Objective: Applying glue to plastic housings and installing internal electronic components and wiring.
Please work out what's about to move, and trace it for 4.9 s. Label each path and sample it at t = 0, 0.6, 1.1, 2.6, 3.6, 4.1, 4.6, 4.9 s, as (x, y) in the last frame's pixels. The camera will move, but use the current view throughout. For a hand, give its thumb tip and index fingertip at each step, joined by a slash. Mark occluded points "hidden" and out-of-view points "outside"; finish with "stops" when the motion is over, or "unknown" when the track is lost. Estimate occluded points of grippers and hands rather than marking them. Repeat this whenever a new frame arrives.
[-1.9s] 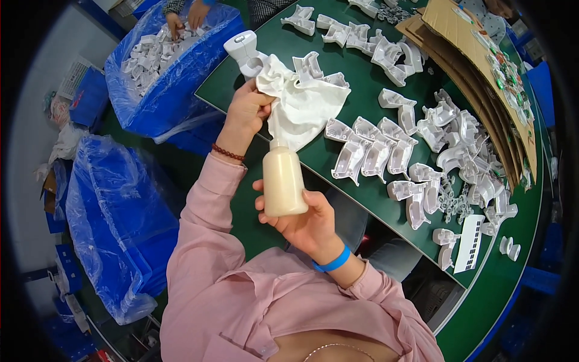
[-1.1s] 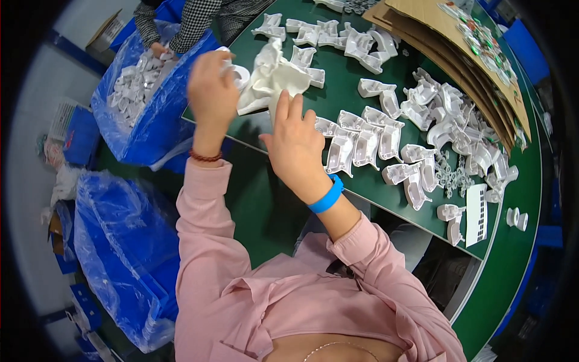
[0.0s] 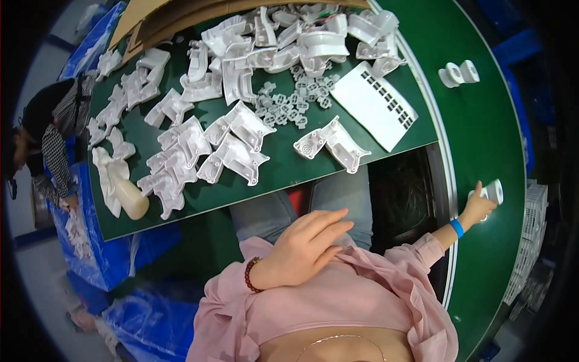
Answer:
assembled white plastic device: (489, 196) (459, 241) stops
white housing half with speaker grille: (332, 143) (332, 143) (318, 185) (290, 203) (252, 196) (249, 197) (254, 189) (239, 177)
white base with wired circuit board and speaker: hidden hidden outside (309, 156) (293, 185) (283, 183) (284, 180) (281, 166)
left hand: (337, 247)/(350, 222) (310, 156)/(303, 126) (302, 191)/(287, 168) (299, 203)/(300, 169) (253, 206)/(256, 158) (254, 207)/(251, 158) (260, 191)/(259, 155) (236, 180)/(229, 139)
right hand: (479, 180)/(493, 200) (380, 145)/(385, 127) (373, 133)/(372, 118) (318, 164)/(328, 158) (298, 207)/(304, 195) (289, 199)/(296, 189) (293, 188)/(299, 187) (323, 201)/(303, 171)

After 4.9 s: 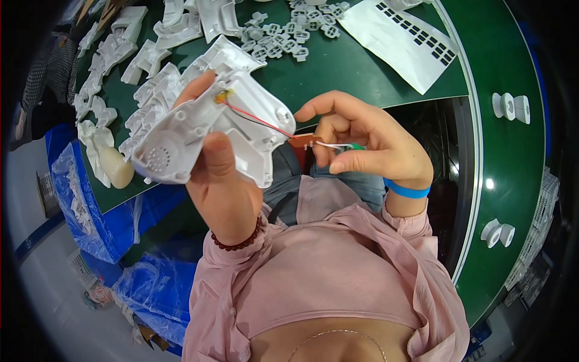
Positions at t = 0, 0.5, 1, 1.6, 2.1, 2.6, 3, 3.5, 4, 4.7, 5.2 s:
white housing half with speaker grille: (206, 131) (294, 177) (314, 171) (308, 169) (299, 171) (300, 175) (299, 180) (302, 184) (309, 197) (312, 191) (312, 191)
white base with wired circuit board and speaker: (257, 110) (326, 184) (327, 189) (316, 188) (299, 189) (304, 192) (302, 199) (304, 204) (306, 219) (303, 210) (295, 208)
left hand: (200, 137)/(200, 82) (300, 170)/(313, 149) (315, 152)/(338, 154) (317, 149)/(339, 155) (308, 148)/(334, 165) (313, 150)/(335, 167) (313, 158)/(333, 177) (314, 164)/(337, 173) (317, 167)/(322, 180) (318, 163)/(313, 177) (310, 167)/(299, 175)
right hand: (333, 161)/(307, 119) (363, 104)/(351, 91) (345, 92)/(345, 79) (346, 91)/(339, 76) (338, 131)/(320, 121) (337, 146)/(333, 133) (340, 157)/(334, 146) (343, 163)/(336, 151) (348, 168)/(315, 158) (322, 167)/(334, 152) (328, 170)/(326, 158)

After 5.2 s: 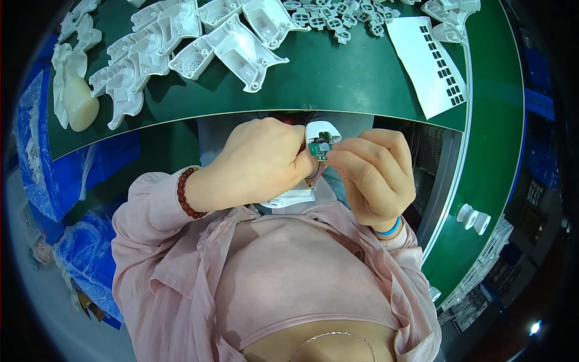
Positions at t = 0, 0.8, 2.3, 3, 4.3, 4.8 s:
white housing half with speaker grille: (303, 181) (299, 178) (306, 172) (313, 157) (287, 168) (306, 166)
white base with wired circuit board and speaker: (291, 197) (288, 192) (318, 196) (322, 195) (302, 191) (309, 195)
small grey button: hidden hidden hidden hidden (344, 35) (365, 95)
left hand: (309, 155)/(290, 160) (302, 152)/(284, 158) (321, 139)/(326, 125) (331, 152)/(318, 123) (287, 140)/(302, 125) (321, 153)/(322, 127)
right hand: (333, 164)/(341, 152) (333, 160)/(333, 144) (338, 136)/(336, 128) (330, 154)/(335, 149) (339, 45)/(356, 27) (353, 109)/(367, 84)

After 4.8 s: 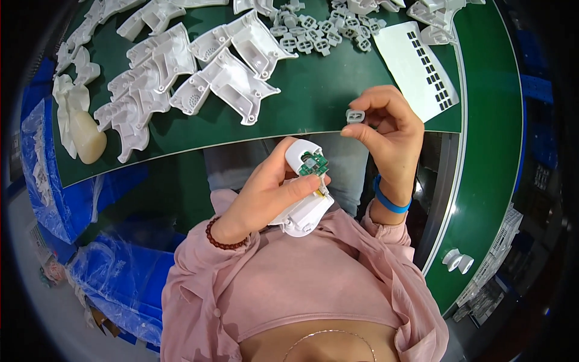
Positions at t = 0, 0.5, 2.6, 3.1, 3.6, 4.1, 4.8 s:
white housing half with speaker grille: (304, 188) (307, 193) (301, 173) (300, 182) (291, 190) (298, 180) (290, 184)
white base with wired circuit board and speaker: (308, 214) (305, 219) (306, 199) (314, 209) (308, 218) (316, 203) (314, 209)
small grey button: (355, 116) (327, 170) (316, 145) (300, 136) (291, 147) (288, 134) (271, 135)
white housing cover half: outside outside outside outside outside outside (425, 18)
left hand: (316, 176)/(316, 150) (333, 188)/(323, 165) (324, 166)/(315, 136) (307, 158)/(324, 139) (286, 158)/(315, 150) (287, 149)/(311, 138) (274, 150)/(302, 132)
right hand: (344, 130)/(355, 106) (338, 181)/(344, 170) (323, 149)/(324, 130) (357, 80)/(353, 77) outside outside (434, 6)/outside

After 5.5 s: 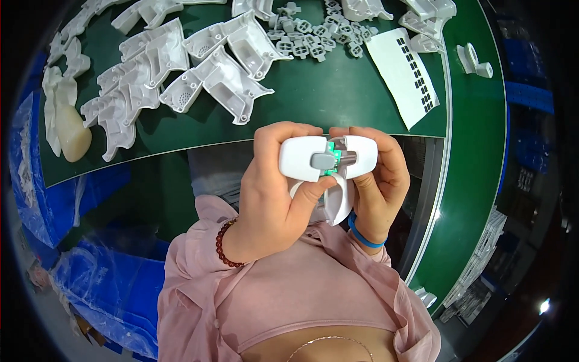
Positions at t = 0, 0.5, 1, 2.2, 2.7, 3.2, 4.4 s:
white housing half with speaker grille: (303, 163) (304, 163) (301, 166) (458, 172) (454, 223) stops
white base with wired circuit board and speaker: (318, 208) (315, 208) (309, 199) hidden hidden hidden hidden
white housing cover half: (356, 161) (349, 162) (338, 165) (467, 172) (460, 223) stops
white housing half with speaker grille: (217, 84) (217, 84) (217, 84) (217, 84) (220, 106) (209, 121) (229, 170)
left hand: (332, 175)/(302, 133) (334, 184)/(297, 132) (354, 236)/(288, 120) (204, 110)/(190, 72) (196, 118)/(184, 97) (208, 136)/(181, 103) (230, 170)/(217, 128)
right hand: (351, 165)/(356, 129) (337, 168)/(349, 133) (317, 179)/(327, 135) (477, 189)/(479, 187) (457, 124)/(473, 119) outside outside

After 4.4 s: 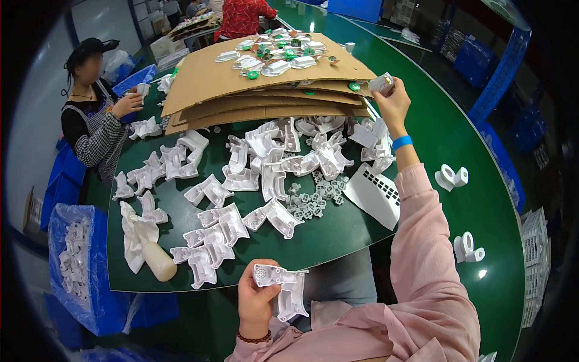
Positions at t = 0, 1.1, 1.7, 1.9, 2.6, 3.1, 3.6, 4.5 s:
white housing half with speaker grille: (283, 286) (301, 272) (283, 258) (283, 259) (285, 259) (279, 253) (272, 247) (298, 282)
white base with wired circuit board and speaker: (381, 85) (345, 190) (322, 253) (317, 251) (312, 248) (307, 247) (304, 243) (315, 273)
left hand: (284, 286)/(272, 266) (298, 270)/(288, 250) (276, 260)/(282, 230) (279, 266)/(286, 236) (292, 265)/(291, 238) (284, 250)/(283, 233) (269, 242)/(276, 226) (300, 276)/(307, 268)
right hand: (375, 88)/(389, 79) (345, 199)/(340, 182) (327, 265)/(327, 244) (320, 266)/(325, 246) (311, 265)/(318, 243) (313, 249)/(312, 238) (329, 251)/(321, 239) (317, 246)/(310, 234)

